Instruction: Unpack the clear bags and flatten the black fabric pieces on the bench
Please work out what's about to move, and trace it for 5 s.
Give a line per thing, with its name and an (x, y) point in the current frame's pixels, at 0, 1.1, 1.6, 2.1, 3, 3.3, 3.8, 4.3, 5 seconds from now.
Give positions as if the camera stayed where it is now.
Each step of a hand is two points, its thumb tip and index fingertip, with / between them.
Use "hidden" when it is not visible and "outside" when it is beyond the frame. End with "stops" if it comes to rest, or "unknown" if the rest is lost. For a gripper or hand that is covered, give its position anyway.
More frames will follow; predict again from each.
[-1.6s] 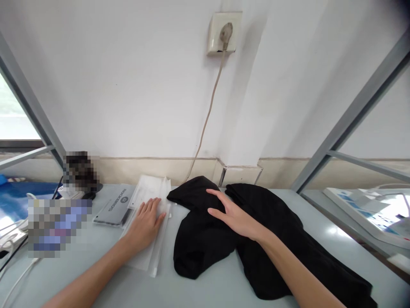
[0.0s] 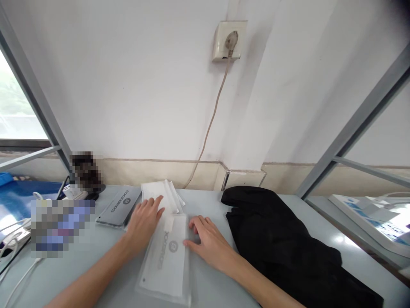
clear zip bag with logo: (167, 255) (200, 253) (196, 225) (194, 232) (187, 242) (188, 239) hidden hidden hidden
stack of clear zip bags: (159, 199) (164, 205) (169, 210) (178, 217) (183, 223) (183, 219) (183, 219) (189, 224) (185, 220)
left hand: (162, 208)/(163, 199) (157, 209)/(166, 206) (167, 216)/(175, 214) (171, 215)/(173, 214) (179, 222)/(175, 201) (179, 216)/(175, 202) (163, 214)/(167, 205) (171, 219)/(175, 213) (175, 221)/(180, 217)
right hand: (188, 241)/(190, 233) (198, 222)/(199, 219) (206, 205)/(208, 208) (202, 221)/(203, 205) (196, 220)/(193, 211) (200, 215)/(194, 207) (201, 219)/(196, 216) (203, 218)/(198, 212) (201, 220)/(196, 213)

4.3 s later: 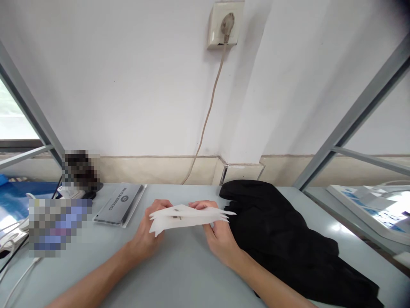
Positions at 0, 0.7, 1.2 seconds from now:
left hand: (168, 215)/(172, 209) (172, 216)/(177, 212) (174, 223)/(176, 206)

